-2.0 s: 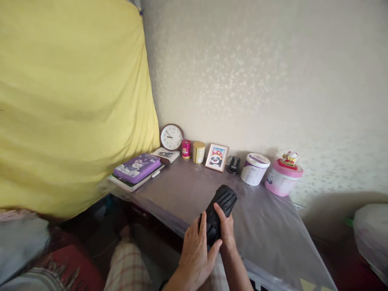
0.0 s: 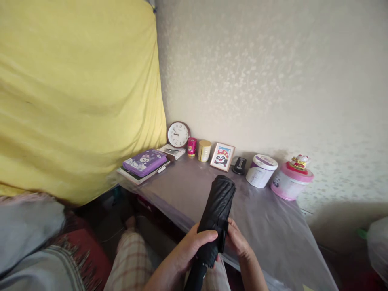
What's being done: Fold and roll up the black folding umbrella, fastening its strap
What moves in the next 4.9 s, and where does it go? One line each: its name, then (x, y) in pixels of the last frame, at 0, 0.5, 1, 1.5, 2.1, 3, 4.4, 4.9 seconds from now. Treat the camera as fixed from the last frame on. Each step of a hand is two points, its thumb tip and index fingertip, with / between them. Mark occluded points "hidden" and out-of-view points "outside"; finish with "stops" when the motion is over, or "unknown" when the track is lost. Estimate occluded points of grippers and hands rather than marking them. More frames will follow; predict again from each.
black folding umbrella: (215, 221) (210, 217) (204, 216) (203, 217) (202, 216) (203, 221) (212, 235) (208, 226)
left hand: (217, 232)/(220, 231) (213, 230)/(215, 220) (208, 224)/(207, 221) (206, 222)/(208, 226) (206, 219)/(207, 224) (209, 231)/(209, 224) (216, 251)/(215, 240) (200, 226)/(208, 248)
right hand: (218, 220)/(216, 225) (213, 228)/(211, 234) (219, 221)/(222, 232) (222, 224)/(222, 214) (228, 223)/(225, 223) (216, 224)/(212, 224) (226, 196)/(222, 196) (239, 194)/(228, 194)

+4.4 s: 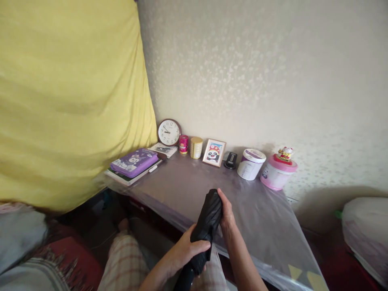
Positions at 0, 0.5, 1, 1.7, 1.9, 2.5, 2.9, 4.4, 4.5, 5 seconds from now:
black folding umbrella: (206, 229) (202, 221) (207, 228) (217, 232) (220, 233) (217, 228) (212, 215) (204, 212) stops
left hand: (209, 244)/(208, 233) (193, 222)/(202, 242) (194, 222)/(211, 257) (213, 271)/(202, 227) (217, 276)/(206, 232) (206, 266)/(200, 228) (198, 243)/(196, 215) (194, 236)/(193, 213) stops
right hand: (219, 190)/(214, 191) (231, 188)/(220, 188) (223, 197)/(212, 198) (231, 205)/(221, 205) (236, 207)/(227, 207) (236, 210)/(235, 206) (228, 205)/(225, 201) (204, 200)/(200, 199) (203, 201)/(199, 201) (202, 203)/(197, 202)

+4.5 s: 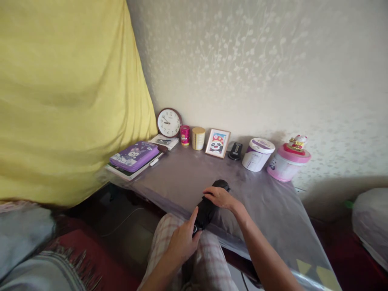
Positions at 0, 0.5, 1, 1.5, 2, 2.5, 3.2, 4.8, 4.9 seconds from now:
black folding umbrella: (208, 208) (208, 207) (208, 205) (210, 205) (210, 204) (211, 204) (207, 202) (216, 197) (218, 196)
left hand: (198, 231)/(196, 208) (198, 229)/(195, 207) (197, 229)/(193, 204) (197, 229)/(197, 206) (191, 225)/(200, 206) (185, 226)/(203, 208) (185, 217)/(194, 195) (209, 224)/(201, 219) (210, 223)/(203, 219)
right hand: (206, 195)/(202, 194) (206, 197)/(201, 196) (213, 193)/(211, 195) (214, 198)/(212, 200) (247, 207)/(244, 210) (245, 208)/(241, 208) (245, 209)/(240, 211) (235, 220)/(238, 228) (248, 222)/(247, 224)

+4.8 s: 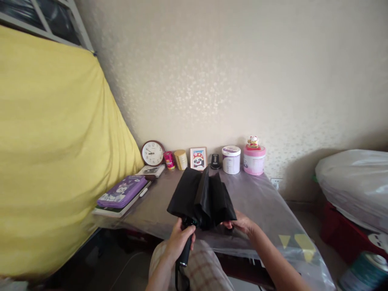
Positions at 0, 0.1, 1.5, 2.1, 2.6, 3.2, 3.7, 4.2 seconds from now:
black folding umbrella: (199, 200) (201, 200) (213, 214) stops
left hand: (196, 224)/(190, 224) (198, 225)/(193, 224) (194, 238)/(200, 224) (195, 234)/(197, 218) (195, 237)/(194, 222) (196, 240)/(194, 215) (197, 241)/(196, 217) (196, 241)/(198, 218)
right hand: (220, 216)/(225, 223) (230, 214)/(231, 216) unknown

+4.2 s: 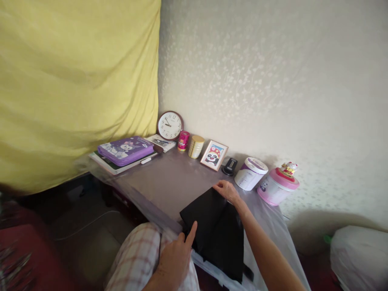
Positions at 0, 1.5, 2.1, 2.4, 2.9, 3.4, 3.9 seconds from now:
right hand: (215, 186)/(216, 189) (213, 184)/(213, 188) (208, 193)/(208, 198) (226, 189)/(224, 192) (252, 224)/(247, 217) (244, 229)/(237, 227) (232, 205)/(228, 202)

